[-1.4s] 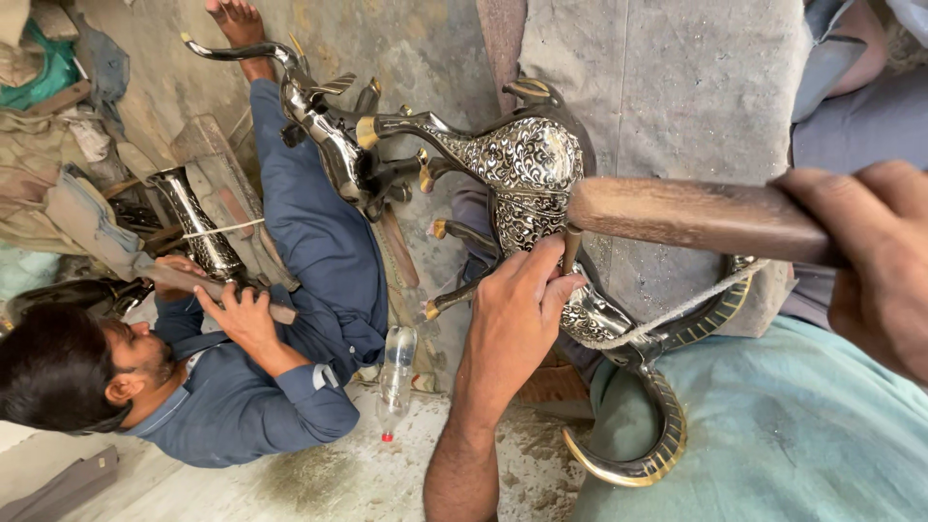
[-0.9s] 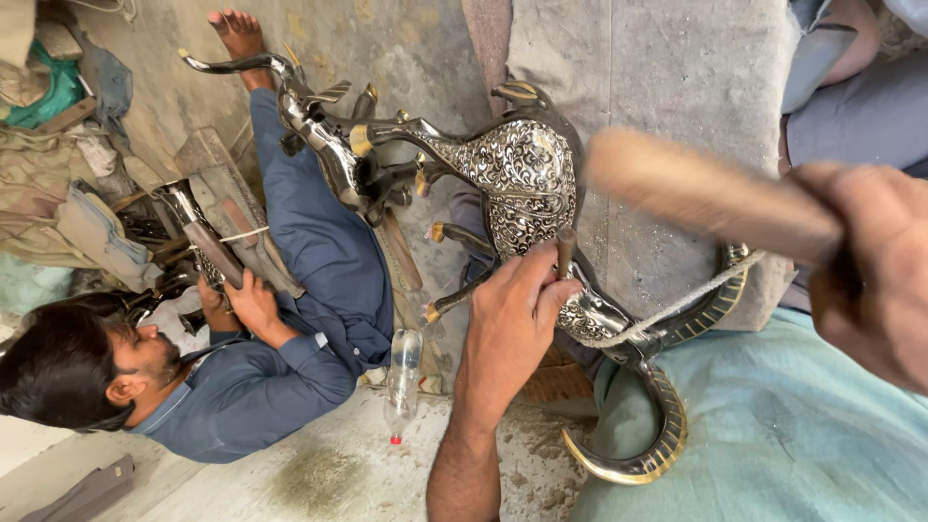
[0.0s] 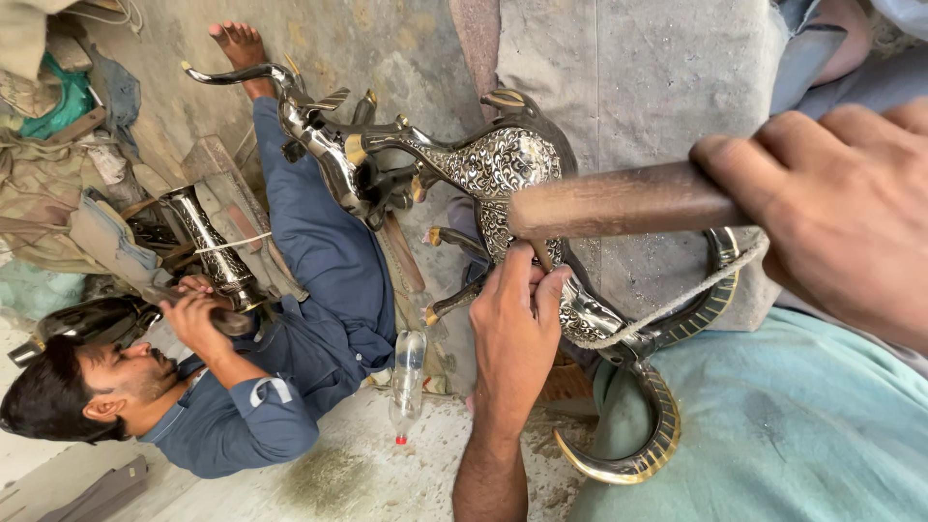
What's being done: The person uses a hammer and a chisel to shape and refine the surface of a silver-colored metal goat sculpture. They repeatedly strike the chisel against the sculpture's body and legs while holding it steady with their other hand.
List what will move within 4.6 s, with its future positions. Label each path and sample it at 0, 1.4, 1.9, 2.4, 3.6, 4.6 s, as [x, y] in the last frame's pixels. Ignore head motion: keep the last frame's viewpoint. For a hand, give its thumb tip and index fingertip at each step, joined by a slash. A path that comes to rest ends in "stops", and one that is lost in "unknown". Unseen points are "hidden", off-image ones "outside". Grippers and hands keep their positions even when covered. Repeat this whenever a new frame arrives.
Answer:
wooden mallet stick: [638, 202] [693, 210] [695, 163] [595, 195] [553, 174] [547, 283]
small metal chisel: [542, 255] [562, 252] [514, 252] [491, 270] [516, 332] hidden
left hand: [563, 269]/[540, 249] [579, 271]/[559, 243] [542, 256]/[524, 251] [526, 271]/[505, 263] [542, 307]/[513, 311] [549, 300]/[534, 300]
right hand: [775, 228]/[716, 149] [831, 243]/[760, 154] [814, 198]/[755, 124] [733, 204]/[654, 134] [635, 121]/[566, 115] [633, 222]/[556, 197]

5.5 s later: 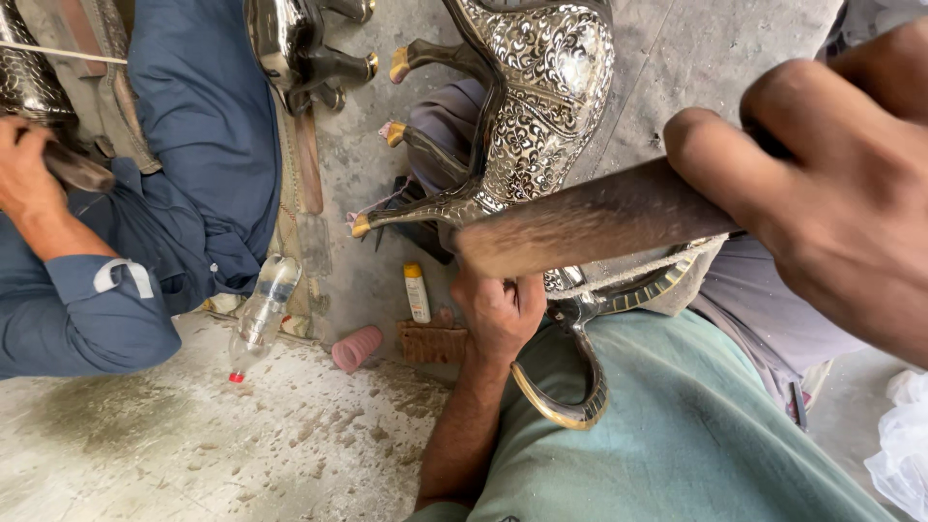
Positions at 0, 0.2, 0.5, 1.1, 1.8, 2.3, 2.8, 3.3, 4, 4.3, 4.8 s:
wooden mallet stick: [602, 216] [584, 255] [597, 211] [530, 262] [637, 191] [725, 133] [686, 91] [607, 100] [643, 91] [678, 105] [659, 40]
small metal chisel: hidden hidden hidden hidden hidden [438, 222] [515, 199] [515, 190] [519, 183] [521, 184] [507, 187]
left hand: [533, 268]/[535, 249] [535, 259]/[516, 240] [534, 249]/[512, 235] [531, 268]/[523, 253] [548, 250]/[546, 238] [475, 221]/[454, 205] [544, 204]/[521, 192] [544, 197]/[526, 197] [540, 193]/[525, 189] [541, 195]/[528, 183] [531, 200]/[523, 195]
right hand: [722, 191]/[670, 114] [717, 199]/[672, 133] [727, 181]/[695, 123] [624, 203]/[598, 158] [772, 182]/[740, 108] [847, 165]/[807, 87] [835, 97]/[760, 5] [785, 77]/outside [819, 75]/[717, 10] [877, 99]/[754, 28] [824, 49]/outside

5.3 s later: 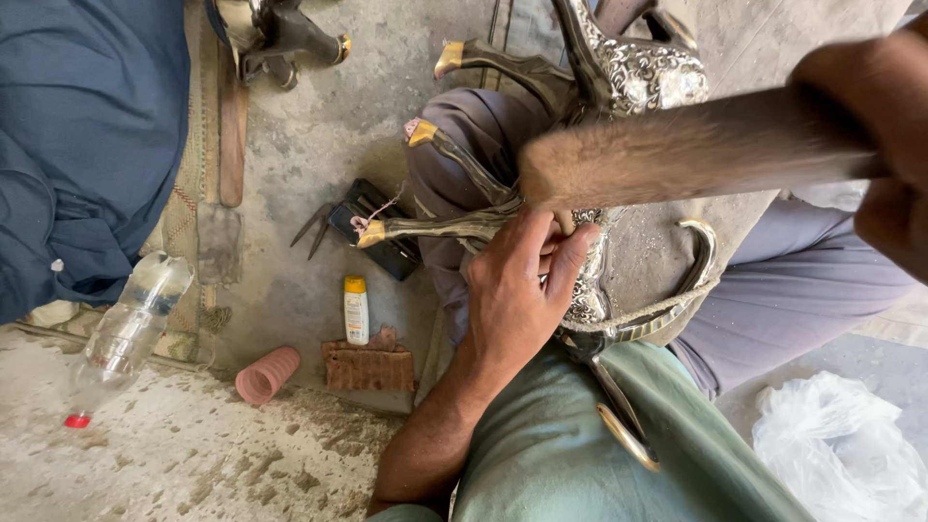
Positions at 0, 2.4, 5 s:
small metal chisel: [566, 222] [618, 219] [560, 210]
left hand: [593, 231]/[567, 228] [617, 251]/[617, 206] [582, 231]/[569, 202]

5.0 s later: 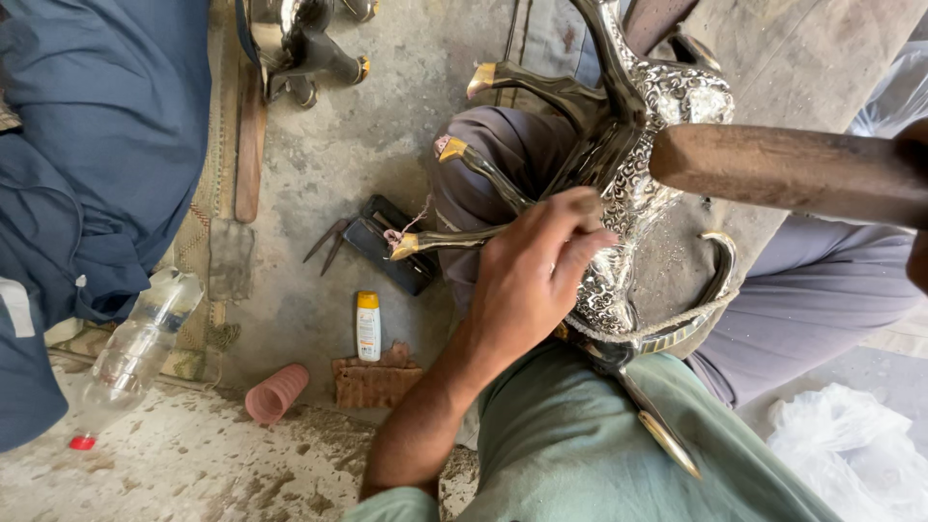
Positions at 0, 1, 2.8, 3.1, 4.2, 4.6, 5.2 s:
wooden mallet stick: hidden [708, 199] hidden [790, 154] [629, 183] [637, 218] [647, 196]
small metal chisel: [592, 216] hidden [501, 248] [519, 252] [549, 259] stops
left hand: [614, 237]/[600, 209] [592, 252]/[576, 238] [529, 258]/[512, 231] [545, 264]/[526, 222] [572, 277]/[556, 257] [576, 278]/[560, 258] [565, 275]/[549, 255]

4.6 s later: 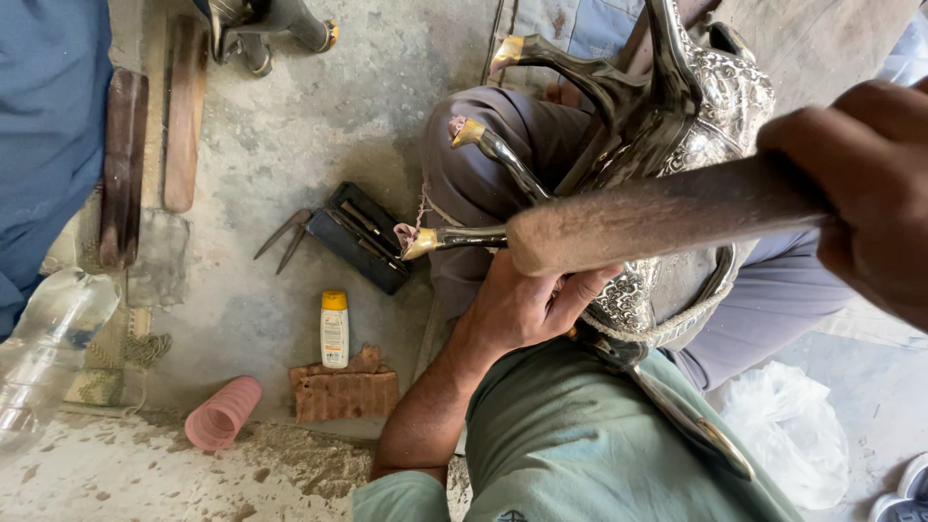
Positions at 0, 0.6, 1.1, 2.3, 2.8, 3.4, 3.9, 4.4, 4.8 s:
wooden mallet stick: [670, 212] [677, 189] [661, 190] [705, 167] [690, 234] [692, 244] [691, 235] [694, 277] [754, 221]
small metal chisel: [587, 255] [587, 257] [582, 257] [566, 267] hidden hidden hidden [549, 248] [672, 254]
left hand: [613, 274]/[599, 254] [606, 272]/[590, 250] [604, 274]/[591, 257] [604, 268]/[587, 261] [594, 271]/[577, 256] [591, 285]/[583, 269] [596, 274]/[581, 252] [602, 269]/[571, 252] [674, 281]/[687, 236]
right hand: [812, 202]/[772, 136] [819, 188]/[773, 132] [783, 201]/[765, 125] [881, 200]/[819, 109] [831, 221]/[793, 168] [811, 230]/[795, 180] [806, 225]/[793, 177] [777, 270]/[802, 228] [727, 304]/[769, 281]

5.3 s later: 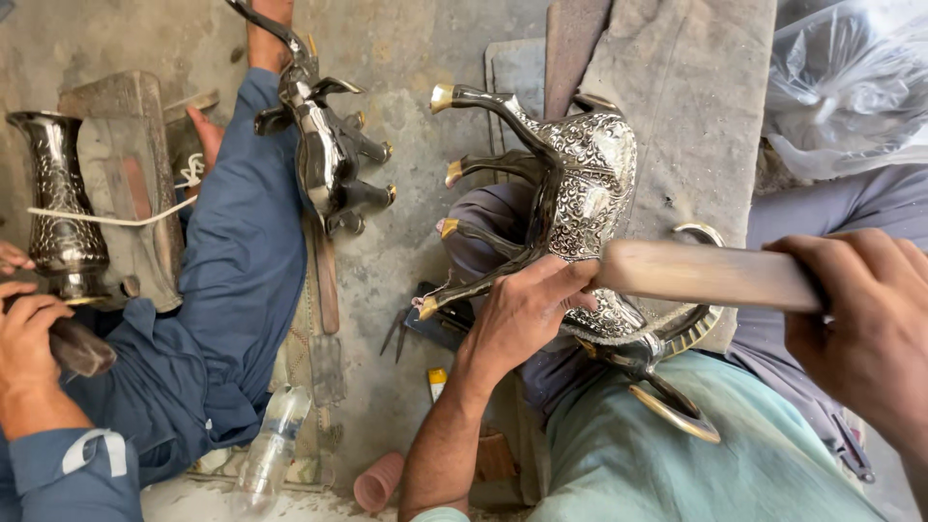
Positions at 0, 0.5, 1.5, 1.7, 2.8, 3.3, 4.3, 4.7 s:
wooden mallet stick: [713, 276] [725, 260] [731, 173] [678, 227] [683, 248] [744, 221] [619, 144] [580, 209]
small metal chisel: [577, 273] [597, 280] [563, 261] [563, 267] hidden [586, 266] [544, 237] [556, 253]
left hand: [577, 295]/[597, 266] [583, 293]/[591, 268] [574, 282]/[563, 245] [577, 284]/[563, 248] [581, 289]/[574, 255] [581, 290]/[584, 254] [565, 264]/[543, 234] [571, 271]/[552, 243]
right hand: [781, 298]/[781, 245] [779, 301]/[792, 255] [749, 235]/[739, 192] [790, 230]/[756, 176] [785, 246]/[779, 203] [752, 253]/[757, 210] [674, 187]/[678, 137] [665, 222]/[650, 166]

